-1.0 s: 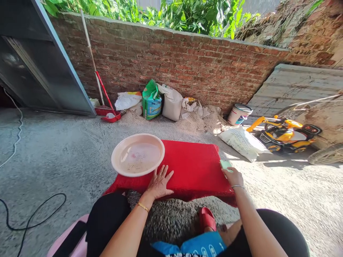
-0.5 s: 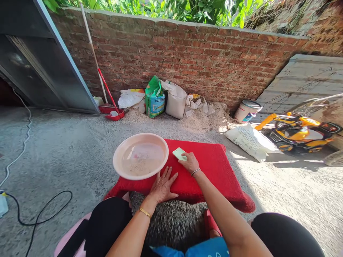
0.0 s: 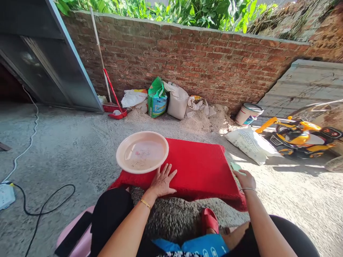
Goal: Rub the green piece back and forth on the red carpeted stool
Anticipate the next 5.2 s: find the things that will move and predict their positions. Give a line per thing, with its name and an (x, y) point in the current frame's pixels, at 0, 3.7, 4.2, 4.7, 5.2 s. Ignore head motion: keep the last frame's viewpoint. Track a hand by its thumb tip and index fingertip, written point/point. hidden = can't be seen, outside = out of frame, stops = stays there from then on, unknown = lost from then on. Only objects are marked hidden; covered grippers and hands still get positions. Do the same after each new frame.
light green scrub brush: (236, 168) hidden hidden hidden (211, 177)
left hand: (176, 192)/(176, 171) (171, 178)/(168, 179) (171, 177)/(167, 178) (167, 193)/(163, 175) (166, 190)/(164, 175)

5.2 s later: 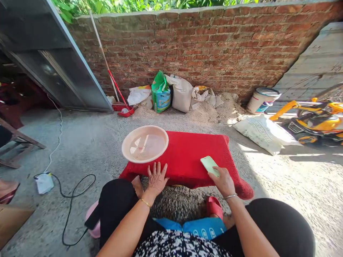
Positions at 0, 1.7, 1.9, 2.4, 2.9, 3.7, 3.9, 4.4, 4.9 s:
light green scrub brush: (210, 166) (213, 162) (219, 159) (197, 151) (184, 145) (229, 152) (188, 138) (196, 132) (220, 143)
left hand: (167, 178)/(165, 165) (175, 162)/(177, 160) (175, 160)/(175, 157) (173, 161)/(174, 160) (172, 161)/(173, 159) (171, 162)/(173, 162) (171, 163)/(173, 163) (171, 162)/(173, 162) (170, 161)/(172, 160)
right hand: (209, 173)/(211, 168) (208, 169)/(214, 163) (213, 164)/(218, 159) (196, 158)/(199, 152) (183, 150)/(187, 144) (227, 153)/(231, 155) (188, 139)/(190, 139) (194, 137)/(198, 135) (219, 147)/(222, 147)

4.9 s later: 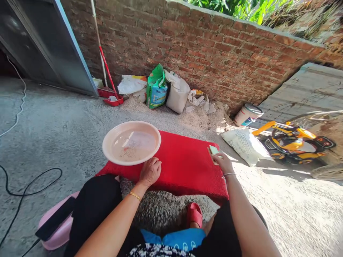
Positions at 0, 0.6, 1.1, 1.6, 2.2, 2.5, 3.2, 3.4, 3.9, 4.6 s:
light green scrub brush: (213, 152) (196, 176) (186, 164) (164, 148) (180, 150) (175, 148) (166, 134) (175, 135) (227, 155) (205, 152)
left hand: (159, 165)/(162, 164) (196, 192)/(198, 170) (186, 172)/(185, 161) (169, 153)/(162, 147) (183, 155)/(178, 149) (181, 155)/(174, 148) (172, 137)/(166, 135) (181, 139)/(175, 137) (231, 161)/(223, 156) (210, 157)/(203, 152)
right hand: (212, 156)/(214, 156) (196, 185)/(192, 175) (207, 170)/(202, 165) (216, 166)/(216, 167) (214, 167)/(214, 168) (215, 167)/(215, 168) (211, 170)/(213, 168) (211, 170)/(214, 167) (211, 170)/(212, 167) (229, 166)/(219, 167)

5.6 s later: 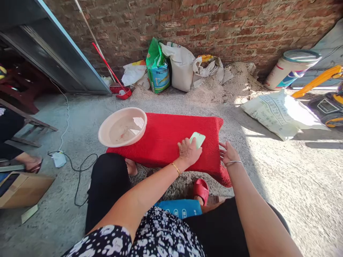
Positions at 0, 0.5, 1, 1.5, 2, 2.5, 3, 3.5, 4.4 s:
light green scrub brush: (197, 140) (175, 140) (195, 149) (150, 149) (178, 162) (147, 141) (189, 160) (151, 163) (136, 151)
left hand: (201, 148)/(195, 139) (177, 148)/(172, 140) (199, 160)/(193, 150) (153, 155)/(149, 148) (181, 175)/(177, 162) (151, 147)/(144, 141) (191, 172)/(187, 159) (156, 171)/(148, 159) (141, 156)/(134, 149)
right hand: (227, 142)/(218, 143) (227, 142)/(219, 145) (223, 138)/(218, 143) (217, 141)/(216, 145) (214, 149)/(213, 148) (209, 158)/(217, 155) (213, 155)/(218, 156) (210, 157)/(218, 159) (210, 159)/(217, 157)

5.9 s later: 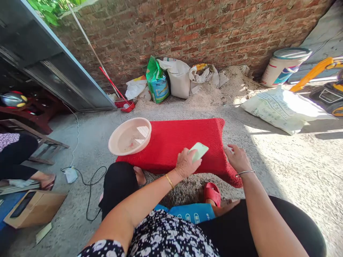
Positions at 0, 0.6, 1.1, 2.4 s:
light green scrub brush: (198, 151) (211, 144) (164, 124) (225, 136)
left hand: (200, 161)/(196, 152) (213, 151)/(208, 142) (169, 126)/(163, 125) (225, 142)/(219, 135)
right hand: (224, 147)/(227, 146) (221, 146)/(224, 142) (215, 157)/(220, 154) (218, 156)/(218, 157)

